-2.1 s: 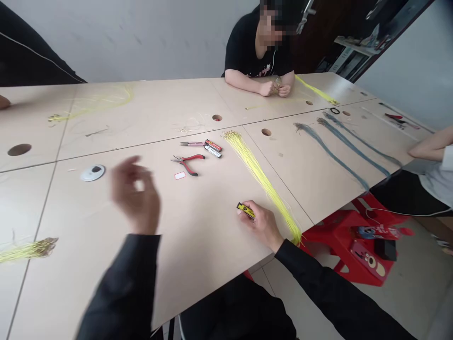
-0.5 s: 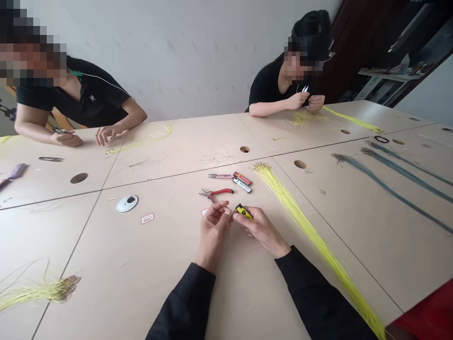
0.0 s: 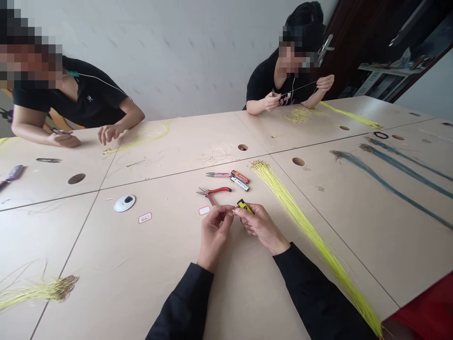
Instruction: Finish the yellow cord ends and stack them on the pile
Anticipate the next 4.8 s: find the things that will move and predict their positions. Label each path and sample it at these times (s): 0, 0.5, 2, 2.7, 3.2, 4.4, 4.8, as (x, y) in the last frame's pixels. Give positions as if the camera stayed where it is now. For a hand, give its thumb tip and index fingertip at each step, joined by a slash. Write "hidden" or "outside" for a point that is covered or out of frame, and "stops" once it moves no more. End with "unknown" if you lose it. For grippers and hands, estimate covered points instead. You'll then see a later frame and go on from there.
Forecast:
left hand: (234, 211)/(233, 209) (235, 211)/(234, 208) (233, 209)/(235, 214) (235, 212)/(238, 213) (235, 215)/(236, 217) (236, 214)/(239, 218) (238, 218)/(238, 221)

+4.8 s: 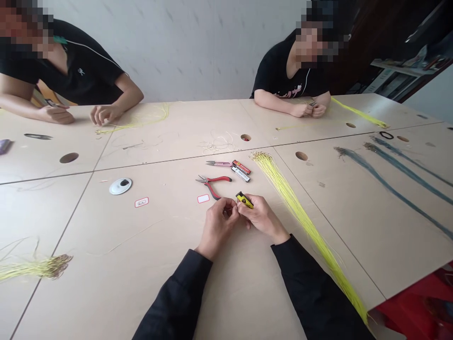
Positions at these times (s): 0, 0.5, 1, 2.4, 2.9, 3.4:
right hand: (236, 204)/(240, 210) (238, 200)/(240, 207) (237, 200)/(240, 208) (240, 193)/(250, 214) (242, 192)/(246, 212) (236, 199)/(233, 201)

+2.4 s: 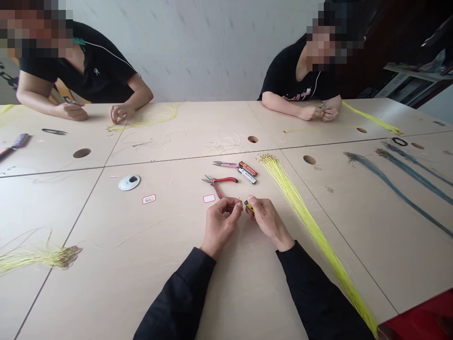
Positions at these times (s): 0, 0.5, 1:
right hand: (247, 194)/(256, 216) (249, 193)/(252, 213) (242, 200)/(239, 202)

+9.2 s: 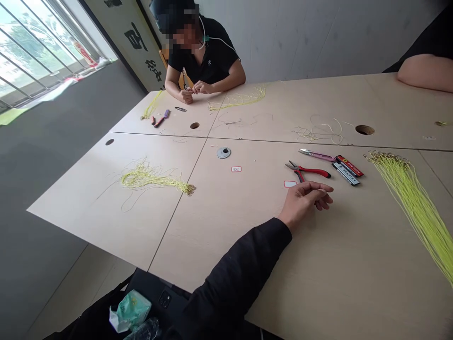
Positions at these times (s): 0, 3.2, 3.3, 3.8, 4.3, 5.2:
yellow lighter: hidden hidden hidden hidden outside (346, 202)
left hand: (328, 191)/(330, 193) (180, 175)/(183, 178) (182, 177)/(184, 180) (182, 174)/(184, 178) (214, 168)/(216, 171) (311, 197)/(313, 190)

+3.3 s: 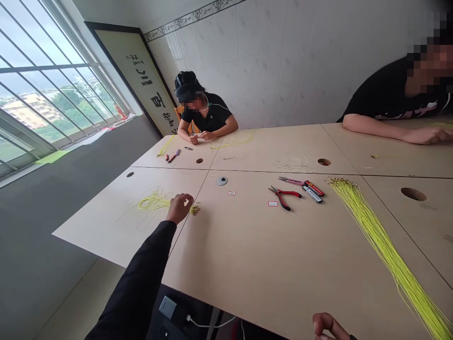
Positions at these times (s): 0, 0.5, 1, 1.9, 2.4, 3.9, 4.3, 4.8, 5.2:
yellow lighter: hidden hidden (346, 302) (302, 210) (307, 210) (306, 210) (303, 211) (302, 204) (298, 211)
left hand: (191, 199)/(192, 202) (192, 197)/(192, 201) (216, 191)/(217, 193) (286, 210)/(287, 205) (288, 212)/(289, 213) (290, 213)/(288, 217) (291, 219)/(288, 220) (286, 206)/(284, 210) (283, 203)/(282, 208)

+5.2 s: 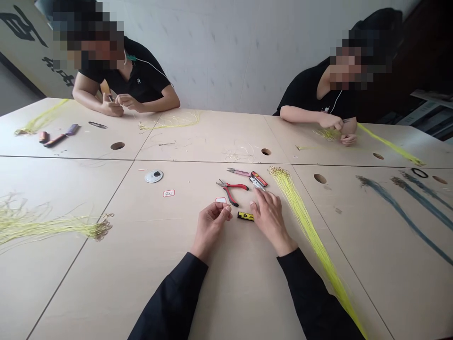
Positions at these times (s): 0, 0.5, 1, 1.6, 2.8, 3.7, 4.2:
white and black lighter: (257, 184) (258, 193) (250, 211) (251, 216) (245, 220) (248, 218) (251, 212)
left hand: (231, 207)/(230, 211) (231, 205)/(230, 210) (235, 209)/(231, 214) (240, 218)/(236, 222) (240, 214)/(239, 218) (237, 215)/(235, 219) (236, 217)/(234, 220)
right hand: (253, 202)/(252, 190) (258, 196)/(261, 197) (237, 211)/(235, 211) (239, 215)/(238, 218) (243, 208)/(247, 230) (248, 205)/(248, 227) (244, 208)/(241, 219)

